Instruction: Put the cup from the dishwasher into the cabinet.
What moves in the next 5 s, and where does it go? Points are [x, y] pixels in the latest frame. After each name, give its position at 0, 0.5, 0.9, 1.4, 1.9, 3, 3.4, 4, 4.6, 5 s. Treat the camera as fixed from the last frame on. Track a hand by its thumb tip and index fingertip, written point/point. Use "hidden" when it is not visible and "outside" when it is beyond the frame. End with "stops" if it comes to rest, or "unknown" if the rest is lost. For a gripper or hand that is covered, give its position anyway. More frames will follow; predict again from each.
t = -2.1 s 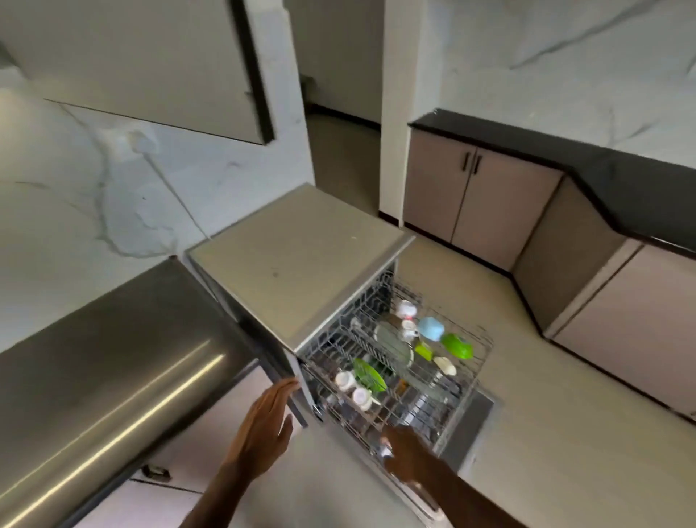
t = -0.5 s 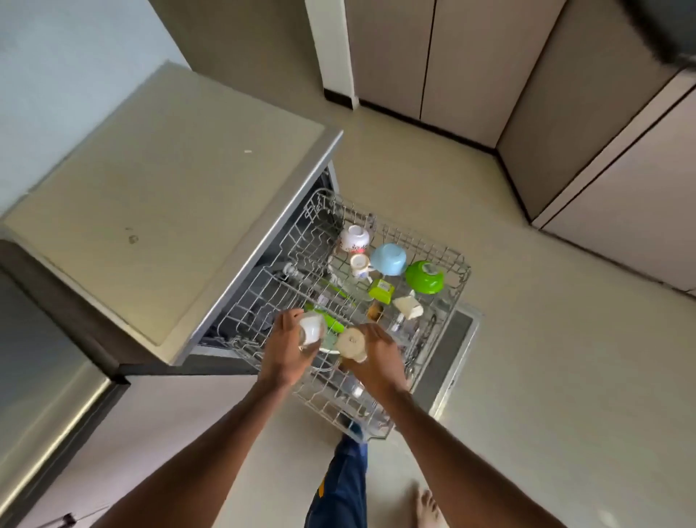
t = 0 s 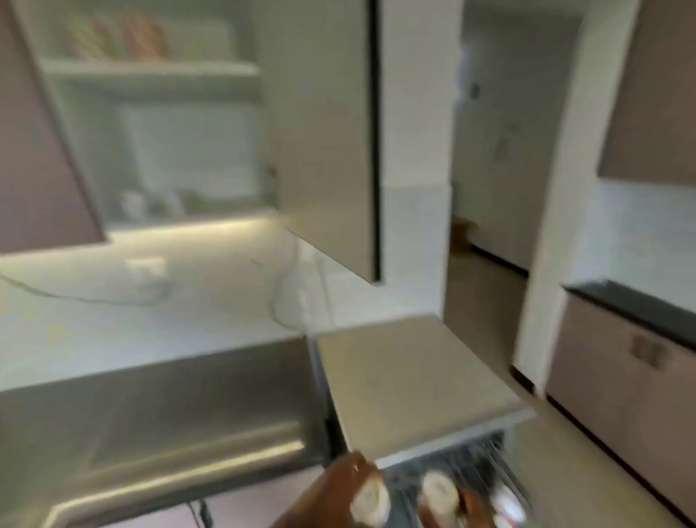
white cup with pink print: [340, 428] [174, 274] [198, 185] [209, 198] hidden [116, 161] hidden hidden hidden hidden
small off-white cup: [377, 456] [236, 294] [223, 190] [232, 192] [234, 194] [234, 194] hidden hidden hidden hidden
cabinet door with taped drawing: [321, 131] [321, 131] [321, 131] [321, 131] [321, 131] [262, 55] [186, 74] [234, 98] [244, 88] [215, 87]

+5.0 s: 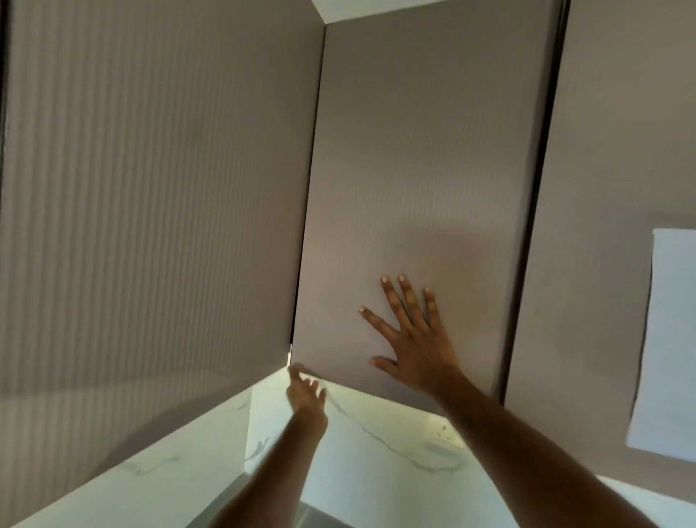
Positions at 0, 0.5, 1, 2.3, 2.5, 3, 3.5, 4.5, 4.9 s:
narrow mauve cabinet door: [419, 201] [403, 202] [601, 233] [685, 259] stops
left hand: [298, 366]/[312, 372] [237, 402]/[265, 402] outside/[638, 421] outside unknown
right hand: [376, 359]/[372, 305] [365, 377]/[365, 318] outside outside unknown

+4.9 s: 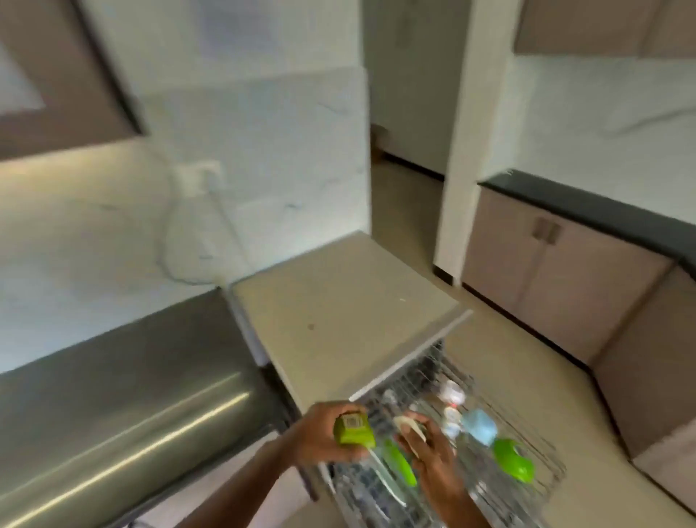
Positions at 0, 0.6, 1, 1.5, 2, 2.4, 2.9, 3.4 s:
small green square bowl: [353, 429] outside outside outside outside stops
small cream square bowl: [410, 428] outside outside outside outside stops
left hand: [355, 458]/[352, 417] outside outside outside outside outside [421, 470]/[427, 455] [456, 430]/[445, 412]
right hand: [383, 439]/[387, 424] outside outside outside outside outside/[344, 511] [478, 493]/[493, 493] [502, 450]/[528, 463]

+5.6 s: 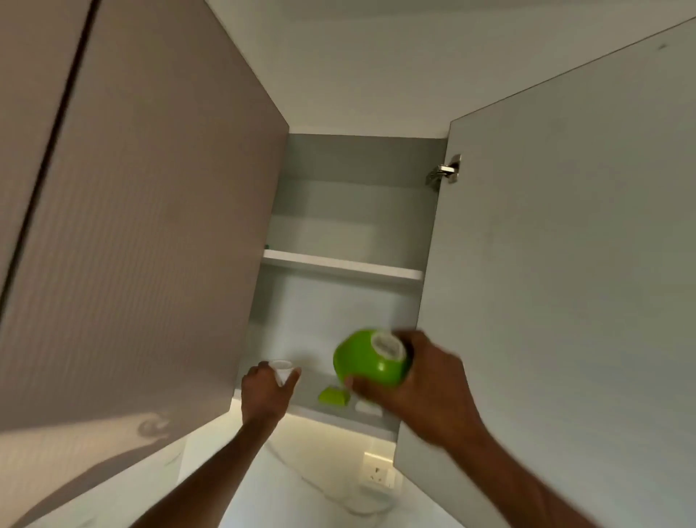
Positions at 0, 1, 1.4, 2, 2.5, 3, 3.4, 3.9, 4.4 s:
round green bowl: hidden [376, 258] [394, 261] stops

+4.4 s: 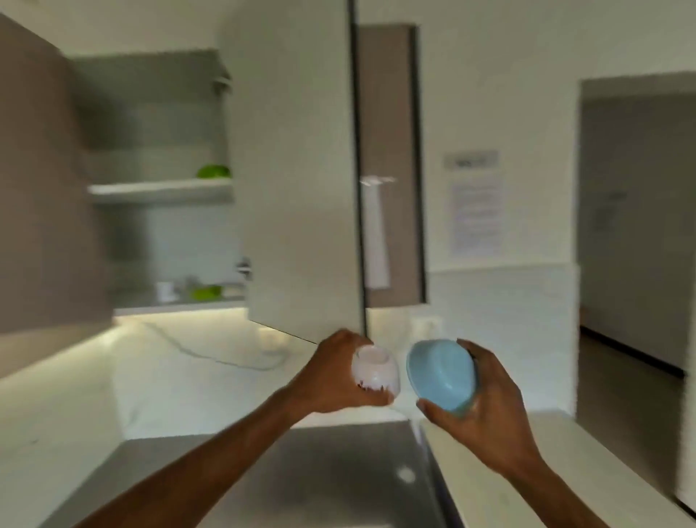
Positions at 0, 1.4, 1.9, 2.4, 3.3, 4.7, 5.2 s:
narrow mauve cabinet door: [296, 169] [296, 169] [296, 169] [311, 206] [136, 191] [26, 180] [26, 180]
white bowl with red flowers: [375, 370] [139, 178] [125, 174] [125, 174] hidden hidden hidden
light blue bowl: [442, 375] [169, 176] [162, 170] [151, 161] hidden hidden hidden
left hand: [381, 401]/[365, 355] [158, 179]/[130, 172] unknown
right hand: [409, 412]/[444, 348] [159, 176]/[179, 169] [179, 194]/[176, 171] [332, 207]/[358, 185] [46, 281]/[49, 219] [42, 329]/[55, 282] unknown

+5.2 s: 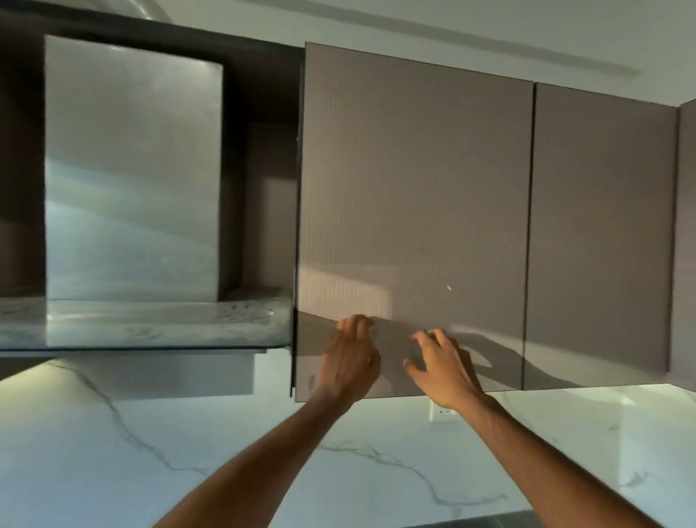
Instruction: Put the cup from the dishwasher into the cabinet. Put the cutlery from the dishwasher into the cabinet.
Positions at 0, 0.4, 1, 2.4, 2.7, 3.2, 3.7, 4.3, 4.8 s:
wide ribbed mauve cabinet door: [413, 226] [413, 226] [407, 220] [692, 221] [690, 277] [690, 277] hidden hidden hidden
left hand: [363, 347]/[358, 323] [317, 351]/[298, 338] [324, 358]/[305, 356] outside outside unknown
right hand: [398, 365]/[406, 344] [322, 352]/[335, 319] [309, 345]/[319, 300] outside outside unknown

